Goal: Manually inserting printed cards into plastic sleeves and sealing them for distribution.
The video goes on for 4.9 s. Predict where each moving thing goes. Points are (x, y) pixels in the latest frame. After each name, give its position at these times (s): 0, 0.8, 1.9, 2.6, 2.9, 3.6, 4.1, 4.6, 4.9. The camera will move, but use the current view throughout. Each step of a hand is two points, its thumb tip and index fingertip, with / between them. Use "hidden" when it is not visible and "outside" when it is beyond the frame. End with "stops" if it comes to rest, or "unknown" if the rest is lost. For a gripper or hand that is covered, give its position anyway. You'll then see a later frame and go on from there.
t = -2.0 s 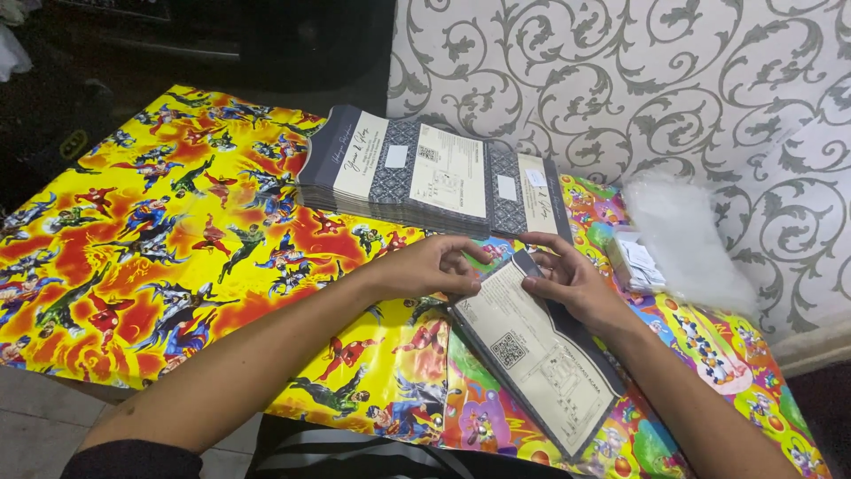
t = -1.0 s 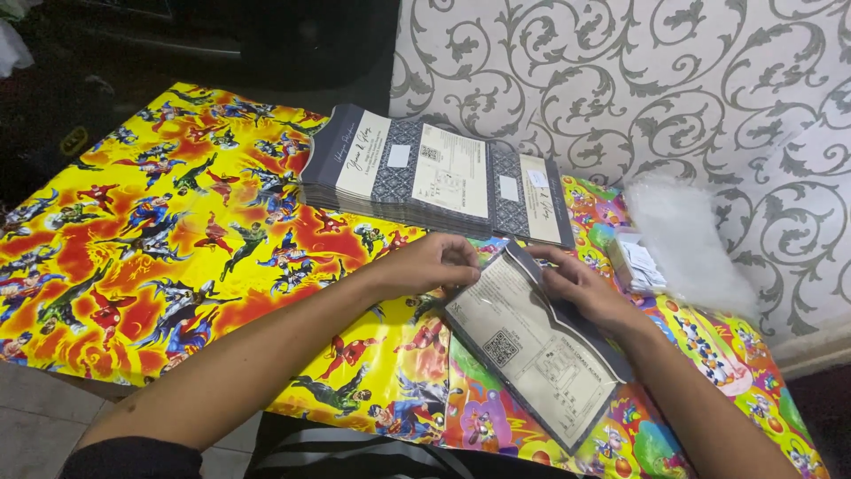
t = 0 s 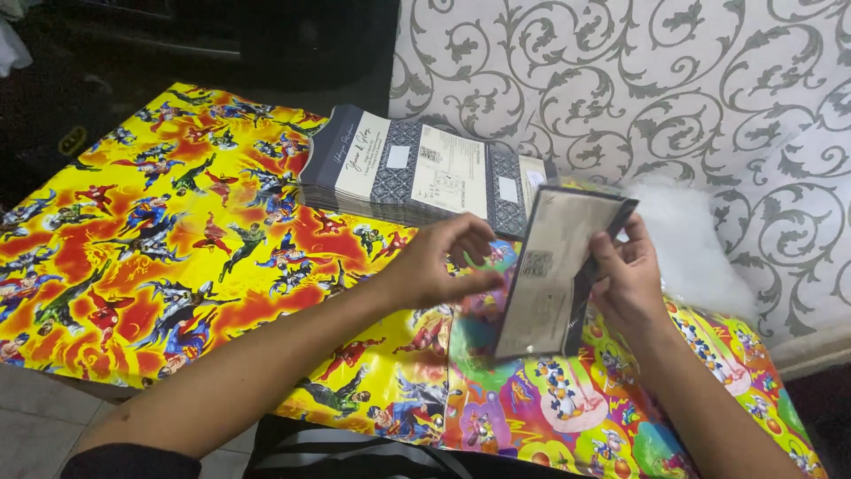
folded invitation card in clear plastic sleeve: (558, 273) (505, 304) (454, 299) (451, 304) stops
left hand: (503, 284)/(492, 244) (500, 335)/(476, 307) (494, 281)/(487, 241) (492, 291)/(488, 249) (493, 290)/(486, 254) (487, 297)/(491, 260) stops
right hand: (599, 234)/(610, 221) (572, 259)/(563, 242) (533, 277)/(521, 266) (527, 297)/(520, 269) (538, 279)/(534, 248) (645, 258)/(652, 262) (636, 259)/(638, 264) (638, 264)/(638, 254) (637, 264)/(637, 250)

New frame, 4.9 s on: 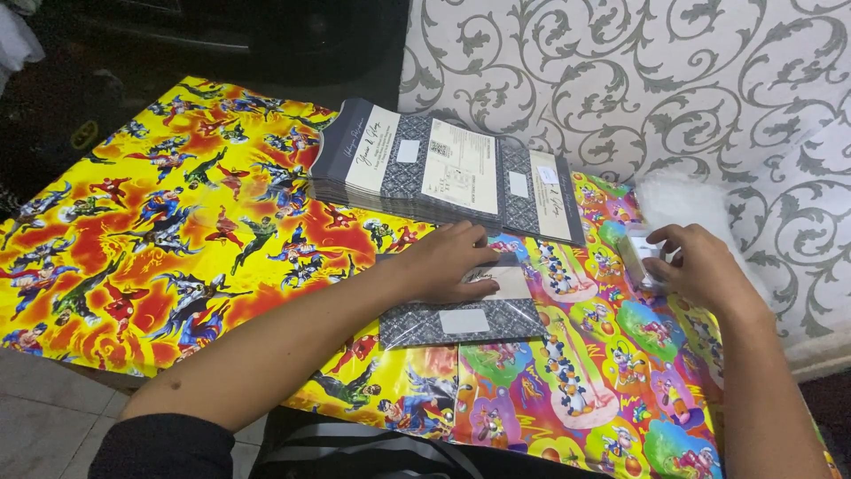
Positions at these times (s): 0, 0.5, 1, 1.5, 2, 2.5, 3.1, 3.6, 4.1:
left hand: (495, 290)/(498, 260) (494, 290)/(497, 258) (495, 290)/(496, 260) (500, 292)/(508, 258) (506, 298)/(499, 275) (495, 295)/(481, 287) (502, 295)/(494, 279) (510, 298)/(505, 276) (504, 292)/(500, 280)
right hand: (648, 261)/(648, 247) (648, 262)/(648, 251) (648, 261)/(648, 250) (662, 219)/(664, 214) (528, 266)/(520, 251) (518, 270)/(501, 256) (546, 266)/(528, 247) (550, 260)/(528, 242) (570, 244)/(557, 227)

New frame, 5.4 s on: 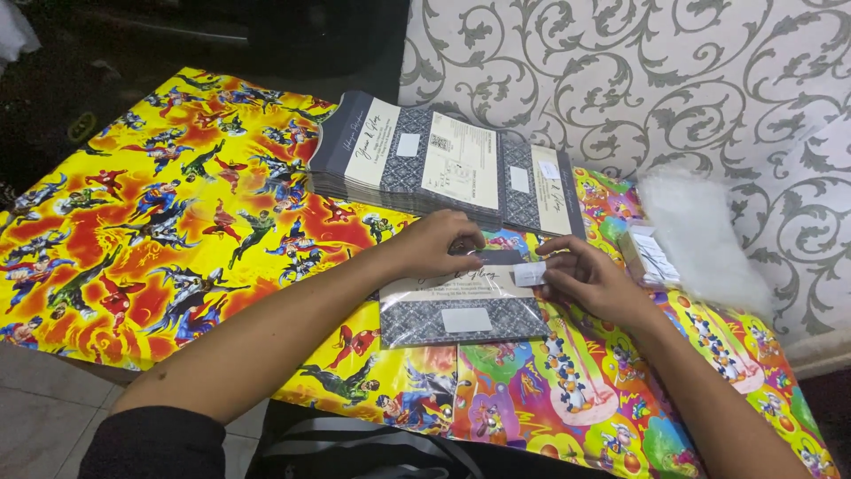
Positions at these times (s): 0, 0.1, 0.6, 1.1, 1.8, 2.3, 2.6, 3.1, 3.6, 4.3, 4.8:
folded invitation card in clear plastic sleeve: (461, 298) (461, 298) (462, 299) (463, 301) (468, 315) (466, 317) (466, 318) (467, 320) (466, 315) (470, 311) (491, 340)
small white paper slip: (529, 274) (524, 274) (502, 281) (500, 280) (507, 277) (503, 278) (502, 281) (502, 281) (501, 277) (500, 263) (504, 280)
left hand: (477, 265)/(477, 248) (478, 266)/(477, 250) (477, 265)/(479, 253) (478, 264)/(478, 247) (493, 255)/(488, 239) (489, 250)/(484, 243) (488, 250)/(484, 242) (485, 250)/(484, 243) (483, 247)/(484, 241) (482, 239)/(481, 226) (495, 250)/(479, 256)
right hand: (548, 280)/(532, 255) (546, 282)/(534, 252) (541, 281)/(524, 255) (548, 277)/(537, 245) (544, 266)/(539, 236) (545, 269)/(538, 241) (546, 270)/(537, 245) (546, 270)/(537, 248) (547, 269)/(538, 244) stops

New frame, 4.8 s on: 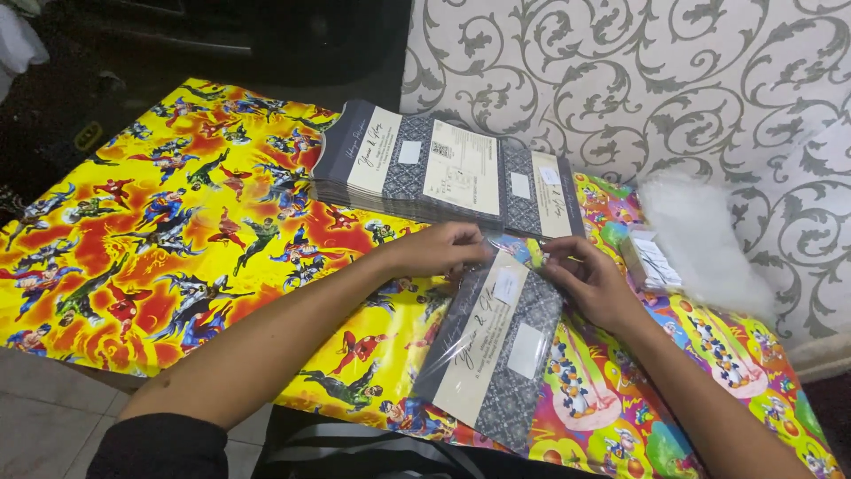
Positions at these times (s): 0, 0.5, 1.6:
folded invitation card in clear plastic sleeve: (493, 346) (500, 355) (509, 333)
left hand: (496, 256)/(481, 262) (476, 251)/(479, 232) (469, 242)/(469, 221)
right hand: (548, 271)/(543, 246) (547, 271)/(540, 248) (556, 263)/(567, 229)

